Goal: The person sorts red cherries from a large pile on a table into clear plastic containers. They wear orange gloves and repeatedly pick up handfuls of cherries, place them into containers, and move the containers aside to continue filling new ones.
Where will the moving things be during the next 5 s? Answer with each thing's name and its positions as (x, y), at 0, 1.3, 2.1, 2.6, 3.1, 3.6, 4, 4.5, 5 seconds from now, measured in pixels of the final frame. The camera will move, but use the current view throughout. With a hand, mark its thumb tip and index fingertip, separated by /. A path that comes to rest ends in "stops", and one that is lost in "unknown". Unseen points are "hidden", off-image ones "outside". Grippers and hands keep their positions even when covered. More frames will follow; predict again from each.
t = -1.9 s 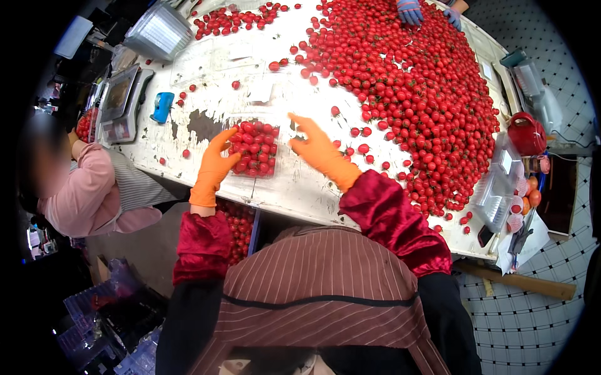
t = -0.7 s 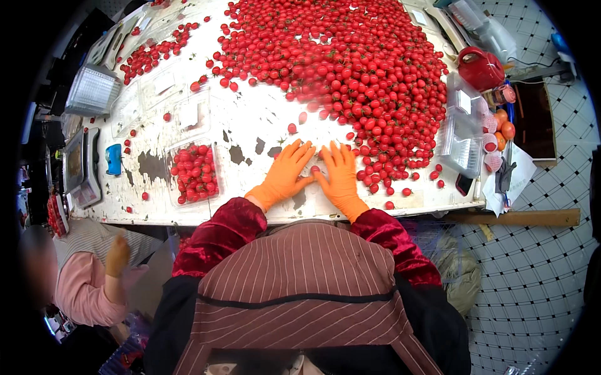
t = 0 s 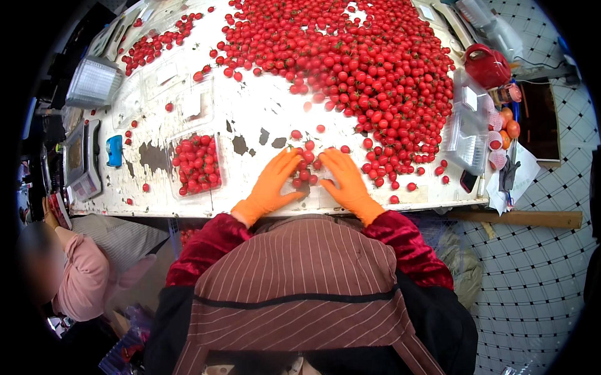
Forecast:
handful of red cherries: (306, 167) (304, 168) (270, 174) (194, 158) hidden hidden hidden hidden hidden
handful of red cherries: hidden hidden hidden (306, 138) (306, 138) (306, 138) (305, 140) (300, 150) (314, 149)
left hand: (298, 191)/(296, 154) (308, 181)/(305, 149) (256, 157)/(272, 153) (166, 163)/(174, 154) (219, 153)/(225, 146) (303, 181)/(303, 181) (208, 243)/(207, 237) (275, 177)/(265, 146) (313, 171)/(309, 129)
right hand: (324, 181)/(324, 155) (314, 181)/(310, 152) (275, 165)/(265, 151) (217, 148)/(210, 137) (308, 170)/(310, 166) (292, 196)/(291, 153) (315, 142)/(319, 116) (310, 149)/(303, 138) (320, 168)/(319, 134)

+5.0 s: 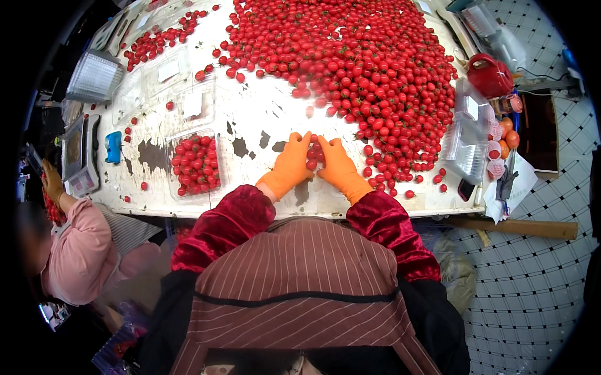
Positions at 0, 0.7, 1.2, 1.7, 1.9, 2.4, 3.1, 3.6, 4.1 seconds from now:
handful of red cherries: (314, 154) (265, 157) (191, 156) hidden hidden hidden hidden hidden hidden
handful of red cherries: hidden hidden hidden hidden hidden hidden hidden (335, 180) (314, 188)
left hand: (311, 175)/(309, 133) (270, 165)/(265, 144) (187, 174)/(174, 157) (192, 159)/(188, 150) (196, 158)/(191, 149) (185, 165)/(182, 154) (278, 183)/(276, 149) (300, 201)/(301, 157) (296, 206)/(299, 161)
right hand: (319, 172)/(319, 139) (272, 159)/(264, 142) (211, 154)/(208, 132) (384, 144)/(389, 128) (394, 155)/(403, 139) (331, 180)/(340, 154) (327, 179)/(335, 155) (360, 206)/(379, 176) (332, 211)/(343, 172)

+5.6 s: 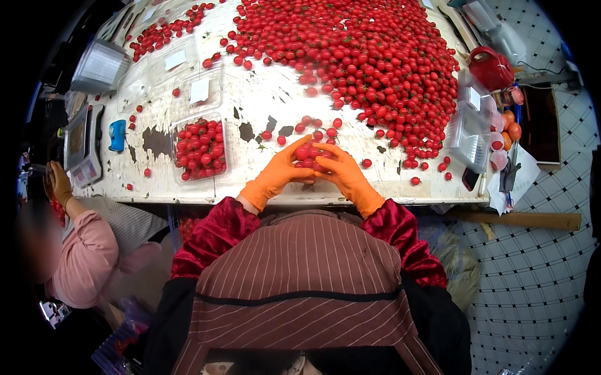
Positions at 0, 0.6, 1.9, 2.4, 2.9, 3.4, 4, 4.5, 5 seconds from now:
handful of red cherries: (310, 157) (252, 155) hidden hidden hidden hidden hidden hidden hidden
handful of red cherries: (315, 128) (315, 128) (315, 136) (308, 126) (294, 129) (259, 140) (177, 149) hidden hidden
left hand: (312, 171)/(310, 138) (257, 167)/(255, 137) (297, 152)/(297, 114) (307, 140)/(305, 115) (293, 128)/(295, 119) (241, 131)/(261, 127) (172, 149)/(176, 142) (205, 150)/(193, 138) (223, 153)/(205, 138)
right hand: (320, 158)/(315, 146) (264, 147)/(260, 143) (323, 153)/(331, 114) (312, 135)/(312, 114) (301, 135)/(299, 125) (286, 125)/(281, 119) (234, 127)/(229, 121) (249, 122)/(247, 115) (297, 133)/(292, 130)

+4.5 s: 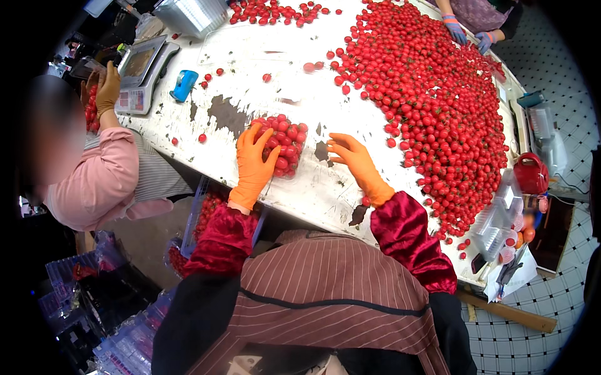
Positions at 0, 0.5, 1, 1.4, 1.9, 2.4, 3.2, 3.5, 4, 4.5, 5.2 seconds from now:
clear plastic clamshell container: (279, 146) (279, 146) (279, 146) (279, 146) (279, 146) (279, 146) (251, 135) (235, 130) stops
left hand: (277, 148)/(271, 131) (294, 159)/(284, 138) (270, 135)/(261, 120) (250, 130)/(244, 117) (274, 164)/(269, 152) (269, 171)/(260, 159) (275, 149)/(282, 125) (264, 137)/(265, 116) (363, 206)/(372, 171) (379, 207)/(391, 173) (366, 186)/(374, 161)
right hand: (334, 145)/(331, 136) (367, 174)/(362, 168) (368, 177)/(361, 172) (397, 184)/(392, 176) (401, 197)/(397, 191) (398, 196)/(394, 189) (394, 194)/(391, 188) (425, 196)/(428, 190) (400, 186)/(420, 170) (395, 193)/(409, 177) (363, 210)/(382, 183)

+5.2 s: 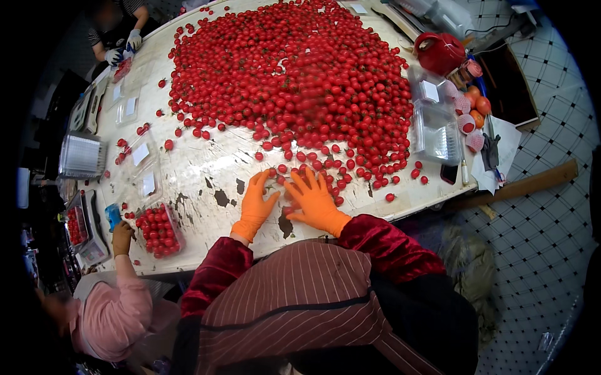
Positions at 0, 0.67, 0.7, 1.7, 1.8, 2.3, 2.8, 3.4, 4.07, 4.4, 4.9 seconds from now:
clear plastic clamshell container: (437, 136) (438, 133) (436, 133) (435, 129) (438, 129) (227, 179) (211, 208) stops
left hand: (279, 194)/(269, 170) (260, 205)/(256, 189) (260, 205)/(257, 190) (261, 206)/(258, 192) (267, 204)/(263, 190) (199, 190)/(178, 175) (186, 191)/(168, 178) (278, 215)/(278, 201) (226, 255)/(232, 259) (208, 280)/(204, 279) (296, 230)/(296, 215)
right hand: (289, 216)/(286, 183) (408, 139)/(417, 132) (408, 139)/(417, 133) (449, 125)/(448, 129) (446, 121)/(446, 125) (254, 216)/(240, 209) (357, 165)/(356, 155) (311, 195)/(304, 187) (326, 180)/(328, 163) (340, 195)/(341, 183) (322, 225)/(323, 200)

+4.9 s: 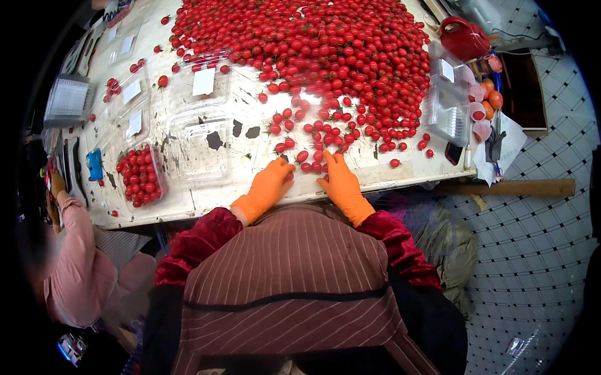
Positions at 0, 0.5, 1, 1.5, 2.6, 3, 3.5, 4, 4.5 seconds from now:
handful of red cherries: (310, 161) (304, 158) (215, 144) (197, 146) (197, 146) (197, 146) (197, 146) (197, 146) hidden
handful of red cherries: hidden hidden hidden hidden (317, 153) (322, 142) (328, 140) (268, 143) (196, 142)
left hand: (291, 183)/(293, 166) (303, 169)/(303, 151) (213, 155)/(210, 133) (228, 143)/(222, 122) (312, 169)/(312, 132) (320, 160)/(322, 126) (329, 150)/(330, 126) (264, 147)/(261, 129) (193, 162)/(187, 148)
right hand: (320, 181)/(325, 154) (306, 170)/(307, 144) (224, 155)/(216, 129) (302, 126)/(304, 103) (322, 168)/(326, 135) (325, 155)/(331, 126) (330, 146)/(332, 126) (268, 149)/(263, 130) (250, 152)/(240, 139)

